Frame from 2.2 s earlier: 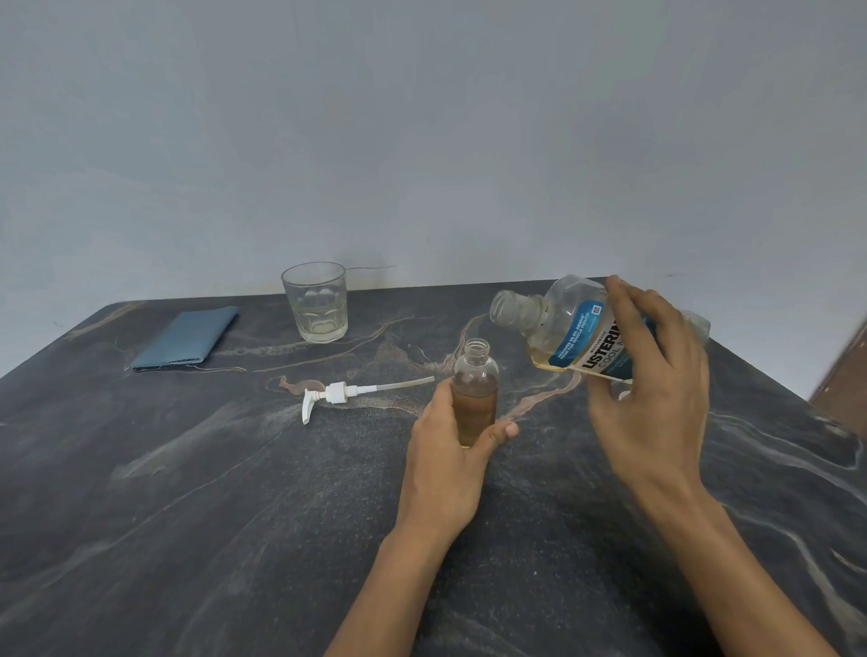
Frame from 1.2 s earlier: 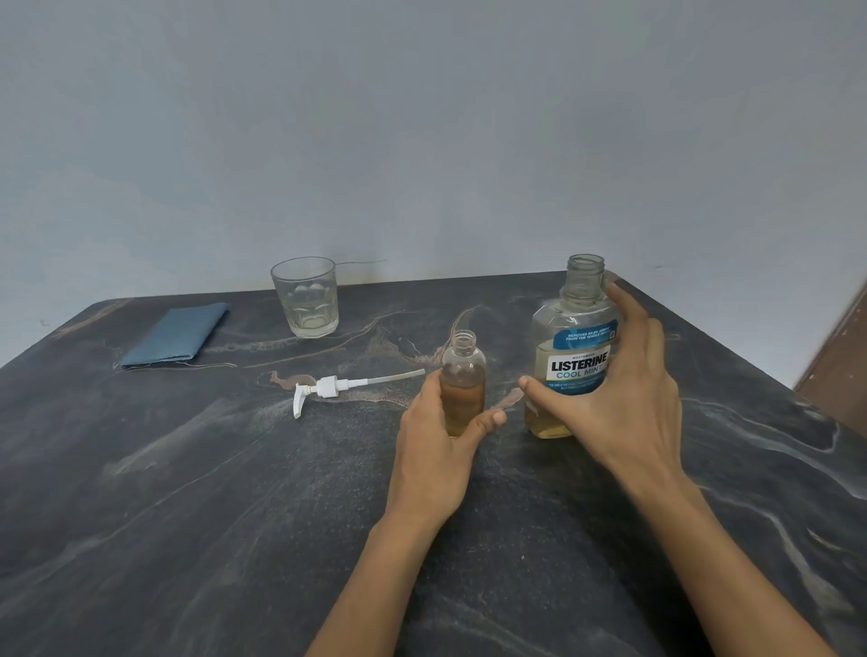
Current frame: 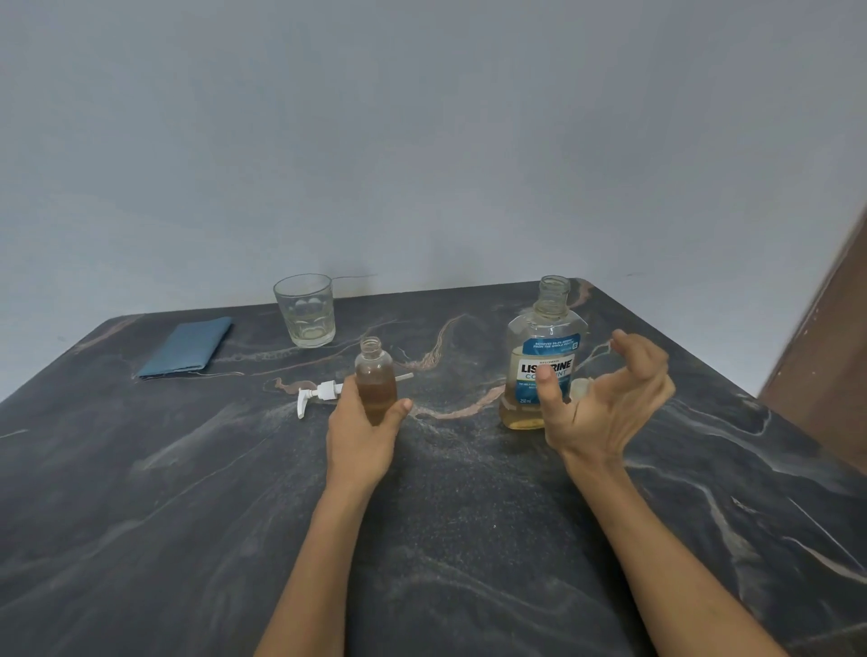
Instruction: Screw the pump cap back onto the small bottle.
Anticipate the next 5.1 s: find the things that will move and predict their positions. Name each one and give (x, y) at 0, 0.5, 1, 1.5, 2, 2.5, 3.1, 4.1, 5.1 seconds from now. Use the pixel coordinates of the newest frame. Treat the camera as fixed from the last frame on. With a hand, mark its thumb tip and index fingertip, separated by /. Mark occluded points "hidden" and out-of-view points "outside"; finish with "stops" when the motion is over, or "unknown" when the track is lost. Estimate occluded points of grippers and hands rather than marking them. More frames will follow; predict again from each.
small clear bottle: (375, 383) (313, 432) (286, 455) (293, 454) (298, 453) (298, 453) (296, 452) (293, 458) (287, 462)
white pump cap: (327, 392) (327, 392) (327, 392) (327, 392) (316, 376) (261, 256) (239, 296) (258, 376) (266, 397)
left hand: (410, 395)/(386, 381) (349, 449)/(328, 423) (324, 489)/(303, 448) (324, 491)/(293, 448) (322, 489)/(293, 452) (319, 494)/(287, 448) (319, 495)/(292, 450) (313, 493)/(295, 458) (313, 493)/(293, 478)
right hand: (556, 356)/(617, 330) (560, 365)/(612, 347) (463, 428)/(499, 400) (347, 388)/(332, 370) (327, 369)/(311, 355) (265, 269)/(265, 223) (239, 312)/(246, 267) (262, 394)/(253, 359) (258, 413)/(261, 386)

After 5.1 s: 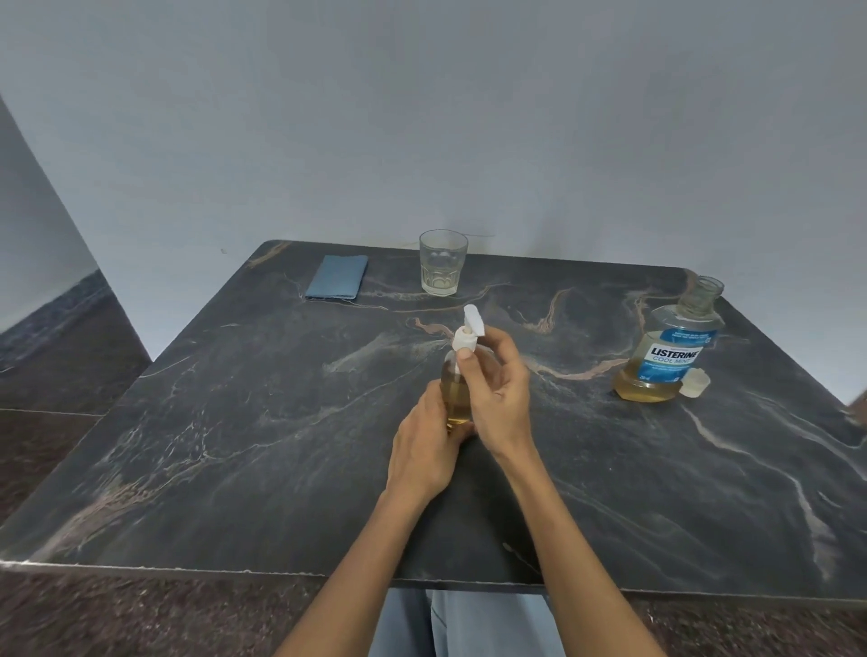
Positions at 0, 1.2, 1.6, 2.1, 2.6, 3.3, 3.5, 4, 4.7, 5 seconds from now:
right hand: (458, 349)/(462, 330) (442, 360)/(464, 325) (459, 348)/(464, 328) (441, 349)/(460, 327) (458, 353)/(472, 351) (426, 340)/(458, 330) (456, 337)/(444, 319) (450, 340)/(452, 321) (437, 342)/(454, 327) (429, 342)/(452, 343)

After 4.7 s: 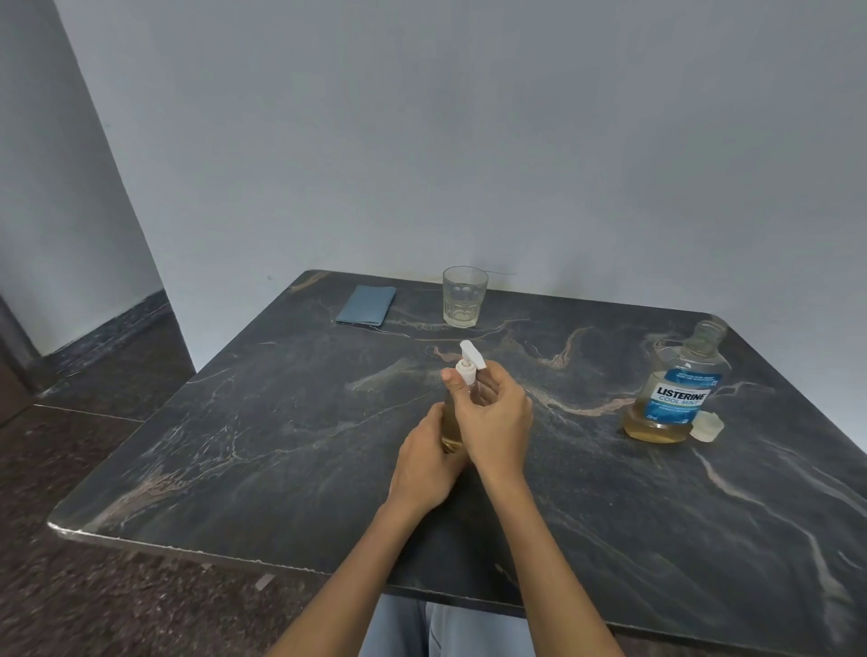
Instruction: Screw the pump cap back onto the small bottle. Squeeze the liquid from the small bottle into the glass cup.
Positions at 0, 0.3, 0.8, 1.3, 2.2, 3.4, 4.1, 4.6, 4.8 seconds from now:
small clear bottle: (452, 417) (451, 415) (463, 414) (465, 409) (473, 391) (489, 358) stops
white pump cap: (466, 368) (464, 367) (470, 366) (473, 363) (477, 346) (494, 323) stops
clear glass cup: (463, 297) (463, 297) (463, 297) (463, 297) (463, 297) (463, 297) (451, 305) (397, 366) (404, 382)
left hand: (474, 441)/(465, 428) (475, 434)/(465, 417) (461, 435)/(462, 407) (475, 437)/(461, 408) (467, 433)/(445, 385) (482, 321)/(430, 291) (473, 320)/(439, 303) (434, 385)/(379, 356) (441, 404)/(386, 373)
right hand: (444, 366)/(462, 355) (438, 366)/(459, 368) (440, 367)/(467, 366) (460, 366)/(448, 359) (453, 381)/(470, 345) (466, 360)/(492, 318) stops

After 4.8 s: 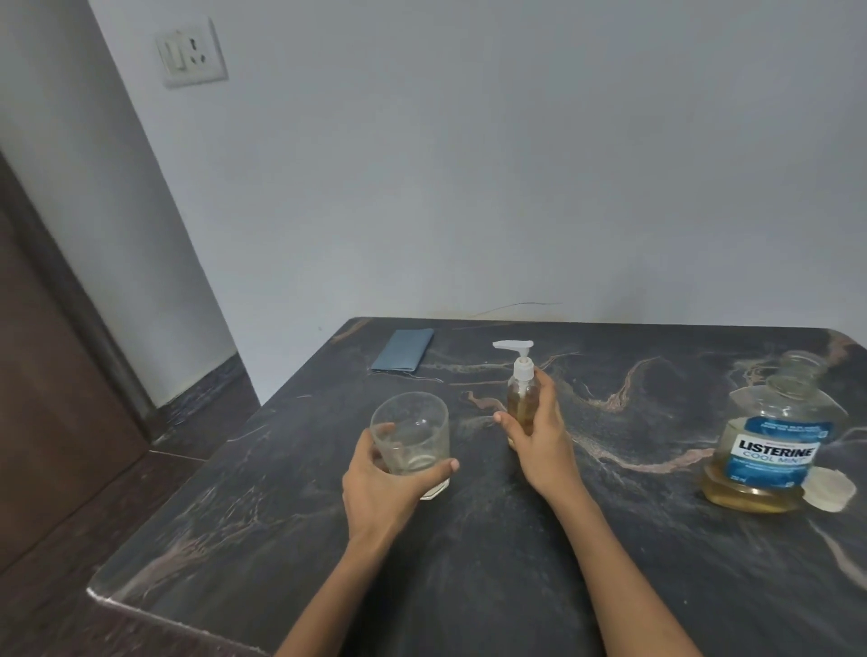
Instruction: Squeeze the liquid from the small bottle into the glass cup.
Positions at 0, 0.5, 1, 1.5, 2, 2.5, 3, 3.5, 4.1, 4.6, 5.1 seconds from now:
small clear bottle: (522, 408) (524, 410) (528, 433) (519, 444) (492, 464) (487, 474) (487, 487) stops
white pump cap: (523, 366) (524, 367) (540, 380) (517, 384) (467, 403) (463, 413) (463, 426) stops
right hand: (495, 410)/(525, 363) (497, 411)/(527, 365) (496, 402)/(553, 355) (489, 418)/(515, 337) (461, 433)/(443, 371) (457, 447)/(442, 362) (456, 461)/(440, 380) (454, 460)/(438, 394) (452, 454)/(432, 384) (454, 461)/(430, 389) (453, 459)/(434, 396)

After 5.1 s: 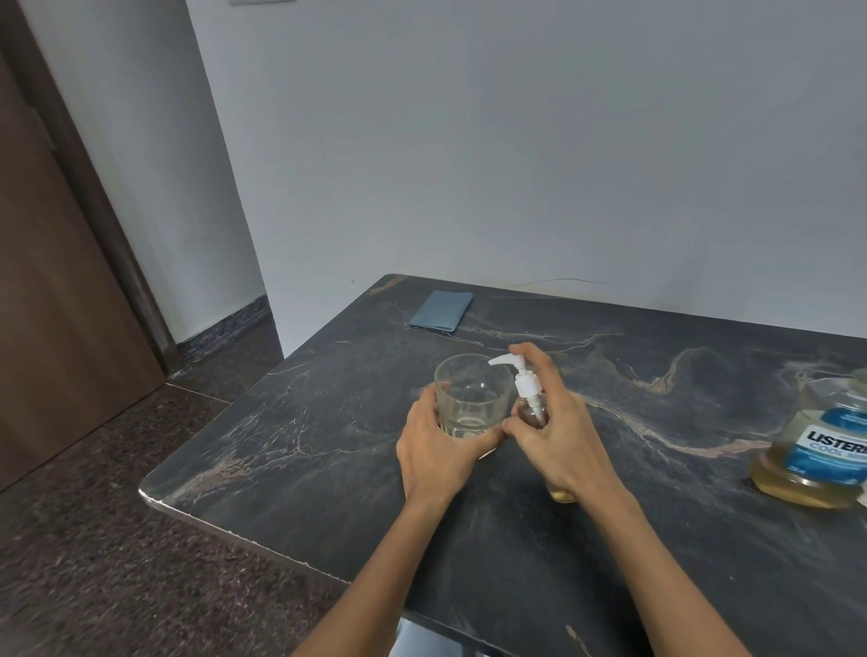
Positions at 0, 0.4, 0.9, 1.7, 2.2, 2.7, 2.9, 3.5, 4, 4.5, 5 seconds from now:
small clear bottle: (545, 442) (542, 443) (543, 440) (548, 437) (563, 435) (562, 441) (563, 441) (565, 437) (610, 326) (617, 311) (612, 314)
white pump cap: (527, 382) (527, 383) (530, 380) (538, 380) (579, 386) (579, 387) (579, 386) (578, 387) (626, 281) (631, 272) (623, 276)
clear glass cup: (473, 401) (472, 401) (474, 400) (472, 401) (471, 403) (472, 407) (473, 407) (473, 406) (497, 319) (521, 296) (524, 299)
left hand: (515, 424)/(463, 388) (515, 426)/(465, 391) (514, 425)/(463, 387) (518, 425)/(457, 384) (516, 429)/(462, 390) (505, 445)/(461, 404) (501, 444)/(452, 405) (498, 441)/(462, 412) (518, 345)/(484, 322) (536, 313)/(507, 298) (538, 316)/(511, 299)
right hand: (507, 414)/(502, 347) (512, 415)/(503, 348) (513, 412)/(509, 357) (515, 408)/(533, 332) (538, 408)/(566, 380) (538, 416)/(576, 397) (540, 417)/(582, 408) (538, 423)/(566, 417) (605, 304)/(621, 294) (612, 291)/(630, 286) (604, 300)/(624, 289)

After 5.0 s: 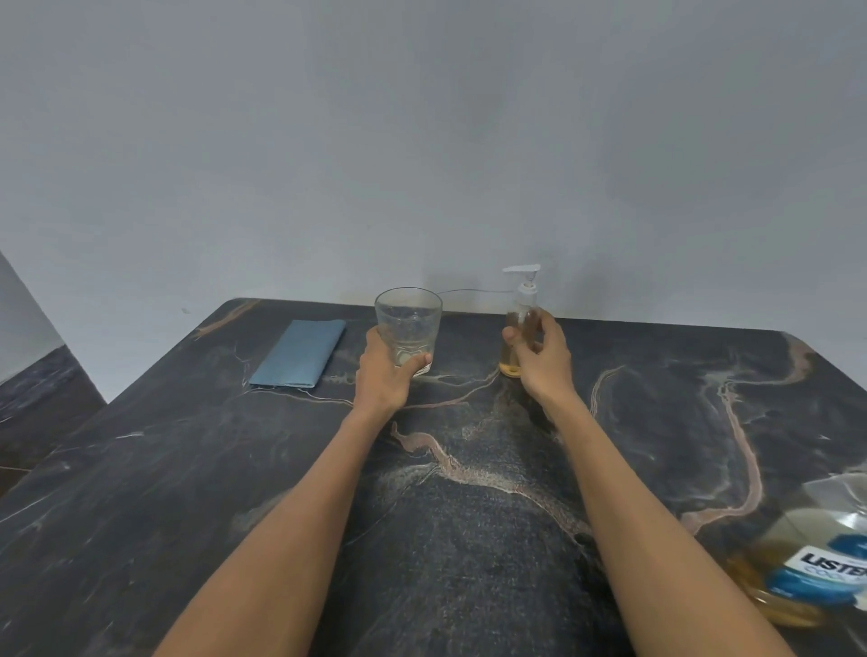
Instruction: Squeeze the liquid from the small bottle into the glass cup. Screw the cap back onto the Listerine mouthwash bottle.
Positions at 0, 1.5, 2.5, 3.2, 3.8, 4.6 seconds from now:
Listerine mouthwash bottle: (821, 555) (821, 555) (825, 535) outside outside outside
translucent mouthwash cap: outside outside (861, 574) outside outside outside
left hand: (428, 353)/(391, 329) (558, 637)/(440, 490) (831, 586)/(748, 490) outside outside outside
right hand: (507, 324)/(529, 305) outside/(670, 549) (837, 577)/outside outside outside outside

